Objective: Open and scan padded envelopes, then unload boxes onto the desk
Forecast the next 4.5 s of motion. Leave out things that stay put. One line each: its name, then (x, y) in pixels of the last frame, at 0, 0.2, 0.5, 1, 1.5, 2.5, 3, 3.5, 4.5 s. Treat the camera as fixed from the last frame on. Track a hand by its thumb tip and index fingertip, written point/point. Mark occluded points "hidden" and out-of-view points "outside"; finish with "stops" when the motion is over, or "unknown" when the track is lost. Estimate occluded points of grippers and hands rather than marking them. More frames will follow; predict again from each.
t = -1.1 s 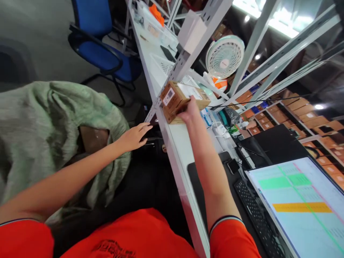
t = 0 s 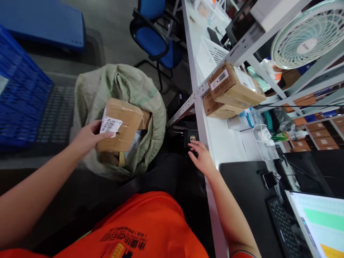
flat taped cardboard box with pinkish label: (120, 126) (142, 132) (177, 142) (208, 157) (215, 151) (230, 167) (241, 172) (242, 177) (243, 182)
right hand: (190, 152)/(186, 144) (189, 152)/(187, 142) (223, 154)/(203, 138) (230, 161)/(218, 157) (242, 168)/(230, 158) (264, 194)/(246, 163) (267, 192)/(248, 166) (265, 190)/(247, 174) (251, 177)/(241, 175)

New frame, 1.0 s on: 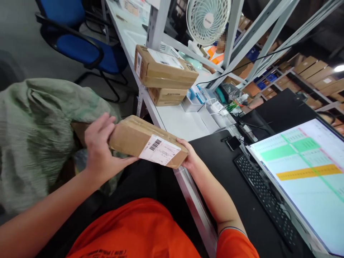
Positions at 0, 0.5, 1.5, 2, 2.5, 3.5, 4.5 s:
flat taped cardboard box with pinkish label: (149, 142) (153, 133) (172, 142) (182, 143) (189, 147) (194, 152) (195, 146)
left hand: (141, 155)/(119, 121) (142, 142)/(149, 127) (166, 156)/(174, 166) (161, 138)/(155, 116) (169, 144)/(167, 129) (179, 140)/(178, 133) (173, 142)/(168, 128)
right hand: (175, 138)/(168, 139) (184, 139)/(177, 135) (197, 152)/(186, 133) (204, 150)/(191, 136) (208, 150)/(196, 143) (204, 145)/(196, 147) (210, 143)/(202, 144)

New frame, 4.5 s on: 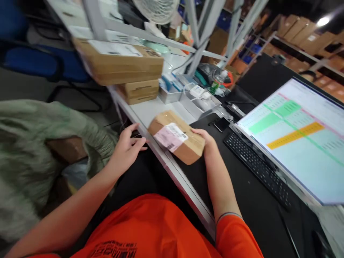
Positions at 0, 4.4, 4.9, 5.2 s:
flat taped cardboard box with pinkish label: (176, 137) (167, 116) stops
chunky taped brown box with white label: hidden hidden outside (56, 177)
right hand: (190, 130)/(183, 133) (180, 156)/(173, 137) (185, 158)/(184, 145) (162, 166)/(161, 145)

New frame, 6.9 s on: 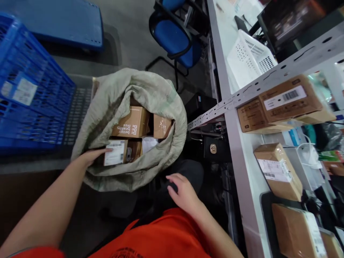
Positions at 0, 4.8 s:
small brown box with white label: (116, 152) outside
Saucony cardboard box: (162, 127) (275, 170)
left hand: (112, 144)/(110, 148) (282, 137)/(264, 139)
right hand: (169, 188)/(164, 179) (273, 210)/(312, 204)

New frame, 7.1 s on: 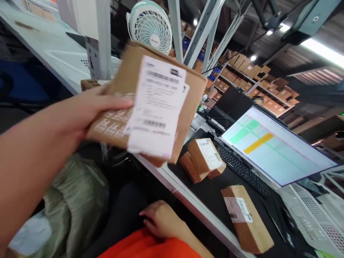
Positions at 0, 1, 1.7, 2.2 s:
white plastic mailer bag: (31, 235) hidden (76, 215) (54, 242)
yellow padded envelope: hidden hidden (39, 224) outside
right hand: (144, 224)/(138, 216) (146, 218)/(138, 217) (132, 221)/(123, 221) (121, 221)/(110, 216)

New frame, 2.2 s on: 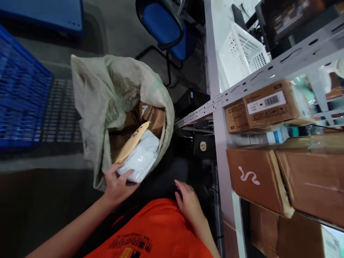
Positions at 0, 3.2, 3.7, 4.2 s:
white plastic mailer bag: (141, 157) outside hidden hidden
yellow padded envelope: (132, 142) hidden hidden (165, 129)
right hand: (178, 193)/(174, 180) outside (342, 74)/(328, 61) (279, 211)/outside

